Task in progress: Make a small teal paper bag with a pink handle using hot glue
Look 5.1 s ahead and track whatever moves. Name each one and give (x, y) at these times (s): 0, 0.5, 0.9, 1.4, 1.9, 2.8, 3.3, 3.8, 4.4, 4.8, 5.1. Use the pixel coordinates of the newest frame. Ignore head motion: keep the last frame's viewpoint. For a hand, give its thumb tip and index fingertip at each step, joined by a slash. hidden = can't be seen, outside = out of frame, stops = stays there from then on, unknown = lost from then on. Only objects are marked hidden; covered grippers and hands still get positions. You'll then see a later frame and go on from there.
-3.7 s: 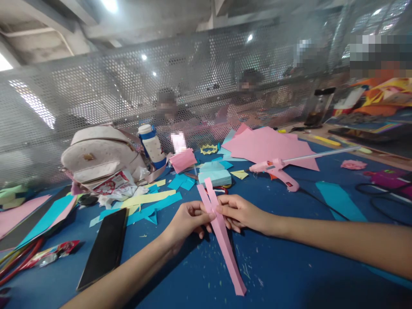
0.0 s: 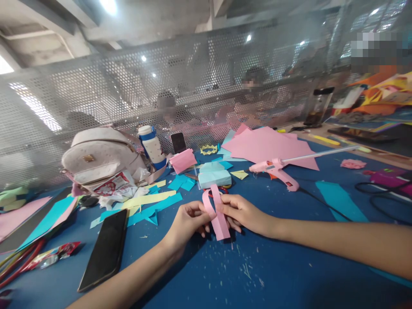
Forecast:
pink paper strip: (215, 217) (210, 209) (210, 208) (209, 204) (208, 199) (256, 235) (240, 246) (250, 282) (251, 257) (221, 263) (221, 262)
pink paper strip: (221, 215) (214, 204) (215, 204) (213, 200) (213, 196) (258, 209) (245, 237) (271, 250) (253, 251) (227, 257) (227, 256)
right hand: (215, 208)/(218, 216) (215, 208)/(223, 217) (215, 207)/(224, 216) (216, 207)/(223, 216) (216, 211)/(219, 209) (218, 208)/(222, 217) (214, 216)/(217, 218) (214, 211)/(213, 213) (214, 211)/(216, 212) (215, 213)/(220, 221) (217, 214)/(221, 222)

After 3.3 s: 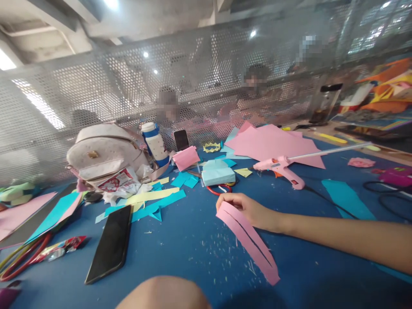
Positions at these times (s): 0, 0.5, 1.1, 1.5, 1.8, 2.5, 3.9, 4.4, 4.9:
pink paper strip: (247, 243) (257, 278) (257, 254) (226, 259) (226, 258) (228, 254) (222, 251) (224, 235) (226, 220)
pink paper strip: (252, 233) (279, 247) (260, 247) (233, 253) (234, 253) (234, 250) (226, 240) (199, 240) (153, 208)
right hand: (219, 213)/(222, 214) (219, 208)/(218, 210) (219, 208)/(220, 209) (221, 210)/(225, 218) (222, 211)/(226, 219) (221, 203)/(227, 211) (221, 201)/(230, 207) (204, 191)/(207, 199) (162, 180)/(164, 173)

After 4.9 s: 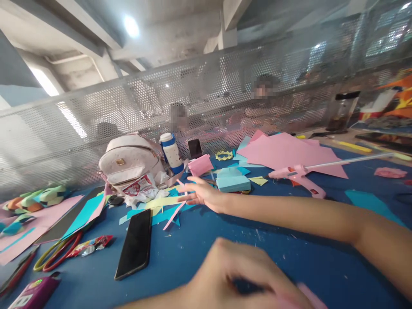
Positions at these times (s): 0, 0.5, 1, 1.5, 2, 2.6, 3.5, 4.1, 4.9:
pink paper strip: (247, 226) (248, 212) (236, 199) (232, 163) (236, 183) (235, 183) (235, 183) (239, 192) (247, 198)
right hand: (182, 186)/(182, 180) (245, 207)/(238, 210) (254, 195)/(251, 199) (242, 169)/(242, 172) (241, 175)/(239, 180) (239, 176)/(232, 170) (238, 175)/(232, 175) (240, 178)/(238, 178) (248, 183)/(247, 186)

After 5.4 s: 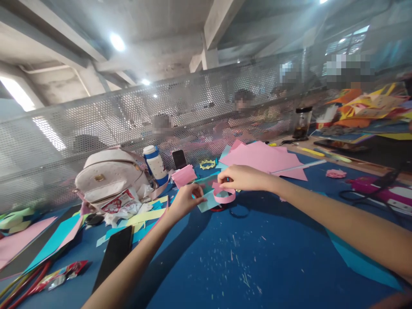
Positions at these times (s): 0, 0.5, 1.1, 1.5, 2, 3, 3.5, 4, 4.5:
pink paper strip: (225, 198) (211, 217) (210, 210) (212, 213) (211, 207) (209, 206) (208, 212) stops
small teal paper bag: (208, 194) (204, 192) (206, 195) (205, 193) (206, 191) (205, 191) (203, 194) (206, 206) (207, 207)
left hand: (207, 200)/(204, 198) (203, 201)/(204, 206) (203, 206)/(203, 208) (203, 209)/(207, 207) (200, 203)/(204, 196) (198, 203)/(201, 201) (198, 206)/(201, 203) (199, 213)/(203, 204) (197, 211)/(206, 209)
right hand: (223, 187)/(226, 191) (215, 201)/(215, 204) (214, 200)/(213, 201) (218, 201)/(223, 205) (216, 198)/(214, 199) (212, 197)/(210, 196) (213, 201)/(215, 201) (218, 204)/(216, 205) (218, 205)/(211, 208)

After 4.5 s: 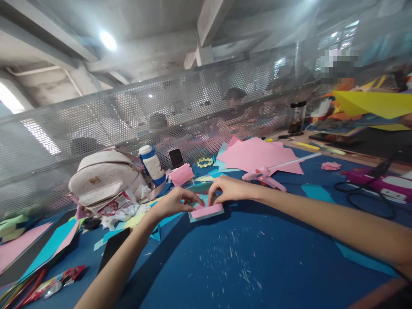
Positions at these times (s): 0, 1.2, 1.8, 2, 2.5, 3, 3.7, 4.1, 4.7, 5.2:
pink paper strip: (207, 211) (207, 217) (208, 218) (208, 218) (209, 222) (211, 224) (210, 225) (209, 225) (210, 223) (213, 226)
small teal paper bag: (205, 204) (205, 210) (205, 210) (205, 210) (205, 213) (206, 213) (203, 212) stops
left hand: (195, 209)/(204, 207) (195, 216)/(204, 212) (197, 217)/(202, 215) (197, 217)/(204, 217) (201, 214)/(203, 211) (204, 221)/(203, 213) (199, 224)/(199, 217) unknown
right hand: (216, 202)/(209, 206) (215, 208)/(210, 212) (212, 208)/(210, 212) (212, 209)/(211, 213) (213, 211)/(212, 212) (211, 213)/(209, 216) (212, 213)/(205, 220) (211, 215)/(205, 220) (212, 212)/(206, 216) (213, 213)/(202, 217)

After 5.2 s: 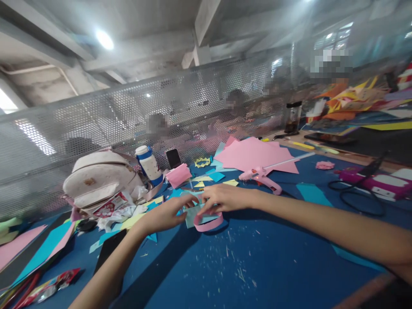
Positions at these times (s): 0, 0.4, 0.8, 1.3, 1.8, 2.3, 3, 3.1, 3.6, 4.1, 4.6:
pink paper strip: (209, 226) (210, 224) (208, 222) (205, 220) (205, 220) (204, 222) (201, 215) (201, 213) (205, 225) stops
small teal paper bag: (198, 211) (196, 210) (196, 208) (197, 207) (196, 206) (195, 206) (196, 207) (196, 207) (206, 232) (206, 230) (206, 229)
left hand: (185, 216)/(202, 206) (195, 222)/(195, 207) (191, 221)/(195, 218) (189, 222)/(192, 219) (191, 223)/(193, 220) (191, 222)/(193, 219) (190, 220)/(190, 218) (190, 221)/(190, 218) (201, 243)/(197, 241) (197, 236)/(199, 237) (196, 234)/(199, 236)
right hand: (209, 213)/(198, 217) (209, 212)/(199, 217) (210, 212)/(199, 216) (210, 211)/(204, 213) (208, 211)/(209, 215) (208, 218)/(207, 217) (212, 217)/(204, 212) (211, 218)/(204, 212) (217, 233)/(218, 231) (222, 229)/(213, 227) (220, 228)/(216, 225)

